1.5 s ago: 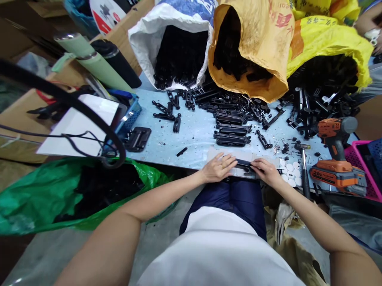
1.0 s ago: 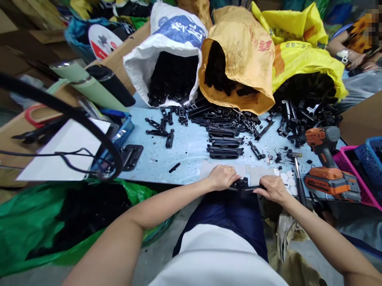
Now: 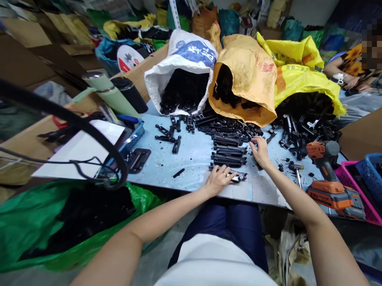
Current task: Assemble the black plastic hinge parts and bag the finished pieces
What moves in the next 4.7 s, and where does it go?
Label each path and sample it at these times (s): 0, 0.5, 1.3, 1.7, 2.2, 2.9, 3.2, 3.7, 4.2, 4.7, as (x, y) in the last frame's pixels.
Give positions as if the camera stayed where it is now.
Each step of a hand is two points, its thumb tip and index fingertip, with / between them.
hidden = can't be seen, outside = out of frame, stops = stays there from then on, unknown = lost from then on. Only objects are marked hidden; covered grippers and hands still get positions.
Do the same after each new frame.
black plastic hinge assembly: (232, 176) (224, 171) stops
long black plastic hinge body: hidden hidden (251, 141) (258, 190) (252, 190) (239, 190) (237, 185) (243, 189) (232, 177) (228, 177)
short black plastic hinge link: hidden hidden hidden (208, 142) (225, 178) (229, 184) (231, 186) (234, 179) (226, 176) (225, 175)
left hand: (234, 181)/(236, 173) (208, 178)/(207, 164) (191, 117)/(187, 117) (207, 143)/(206, 138) (222, 182)/(224, 176) (231, 186)/(235, 175) (228, 190)/(233, 180) (229, 180)/(234, 171) (224, 182)/(227, 169) (221, 177)/(228, 169)
right hand: (249, 143)/(248, 142) (235, 107)/(239, 108) (261, 151)/(258, 155) (272, 190)/(269, 184) (255, 181)/(269, 178) (239, 178)/(232, 169) (236, 188)/(231, 174) (243, 177)/(236, 167) (228, 182)/(224, 165) (226, 182)/(227, 163)

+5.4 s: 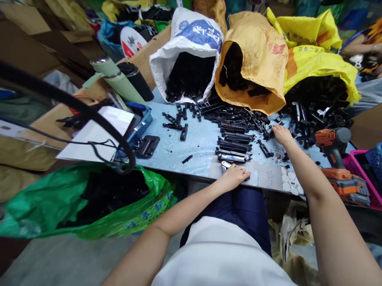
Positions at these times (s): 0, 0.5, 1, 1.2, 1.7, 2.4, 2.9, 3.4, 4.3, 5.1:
long black plastic hinge body: (235, 169) (243, 178) (241, 180) (247, 184) (246, 181) (244, 176) (247, 176) (246, 176) (253, 226) (228, 166)
left hand: (240, 175)/(249, 174) (241, 174)/(243, 167) (243, 185)/(240, 175) (252, 189)/(250, 177) (284, 160)/(285, 162) (226, 164)/(229, 166) (235, 167)/(236, 167) (230, 171)/(234, 165) (244, 200)/(241, 205) (244, 157)/(240, 145)
right hand: (276, 131)/(272, 134) (253, 182)/(256, 180) (249, 183)/(252, 180) (254, 187)/(257, 185) (280, 179)/(277, 175) (263, 171)/(263, 173) (261, 176)/(259, 176) (258, 183)/(256, 175) (274, 223)/(268, 215) (295, 168)/(301, 165)

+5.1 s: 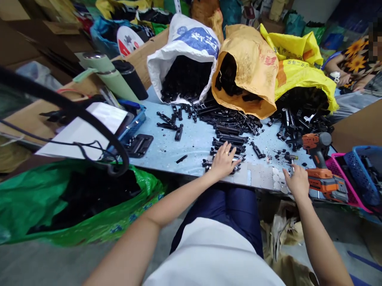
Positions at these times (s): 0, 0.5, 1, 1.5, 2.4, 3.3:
long black plastic hinge body: (222, 167) (221, 171) (221, 171) (219, 158) (216, 158) (216, 158)
black plastic hinge assembly: hidden hidden (231, 131) (240, 126) (249, 187) (245, 171)
small hammer with black handle: (292, 164) (294, 175) (295, 175) (296, 181) (296, 181) (259, 187)
left hand: (238, 157)/(234, 147) (242, 144)/(235, 133) (232, 134)/(231, 131) (237, 129)/(238, 127) (237, 183)/(231, 183) (229, 175)/(235, 171)
right hand: (284, 169)/(289, 166) (291, 174)/(296, 171) (290, 173)/(291, 174) (221, 164)/(217, 165) (261, 166)/(261, 175) (260, 185)/(260, 190)

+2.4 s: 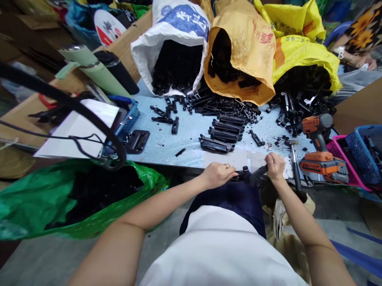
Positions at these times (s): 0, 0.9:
black plastic hinge assembly: (249, 173) (245, 159)
small hammer with black handle: (295, 165) (259, 173)
left hand: (237, 170)/(231, 171) (229, 164)/(235, 159)
right hand: (260, 152)/(261, 161) (261, 170)/(261, 176)

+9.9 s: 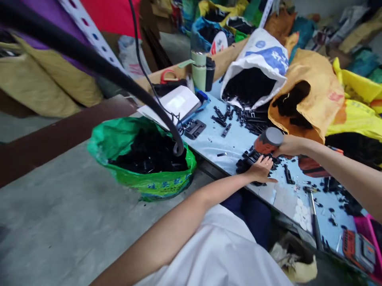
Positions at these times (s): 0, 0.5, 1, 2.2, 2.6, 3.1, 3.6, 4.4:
orange and grey cordless drill: (288, 149) (281, 148) (278, 155) (321, 153) (319, 158) (315, 165) (307, 175) hidden
left hand: (277, 182)/(272, 163) (277, 182)/(271, 164) (277, 181)/(274, 165) (272, 158)/(273, 150) (272, 158)/(273, 150) (272, 179)/(268, 166) (258, 190)/(261, 170) (258, 189)/(261, 177)
right hand: (275, 155)/(275, 155) (269, 157)/(272, 157) (264, 166)/(265, 161) (302, 157)/(307, 158) unknown

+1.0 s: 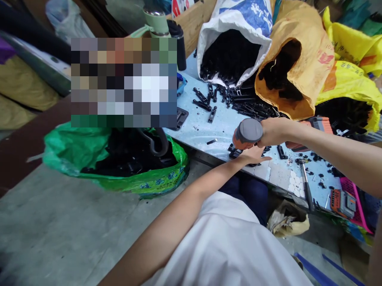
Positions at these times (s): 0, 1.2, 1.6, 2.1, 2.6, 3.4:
orange and grey cordless drill: (270, 133) (313, 124) (311, 129) (308, 138) (300, 149) hidden
left hand: (271, 158)/(267, 144) (265, 136)/(265, 128) (265, 136)/(265, 128) (266, 158)/(261, 146) (254, 170)/(255, 151) (254, 169)/(255, 157)
right hand: (257, 147)/(258, 141) (294, 131)/(300, 131) unknown

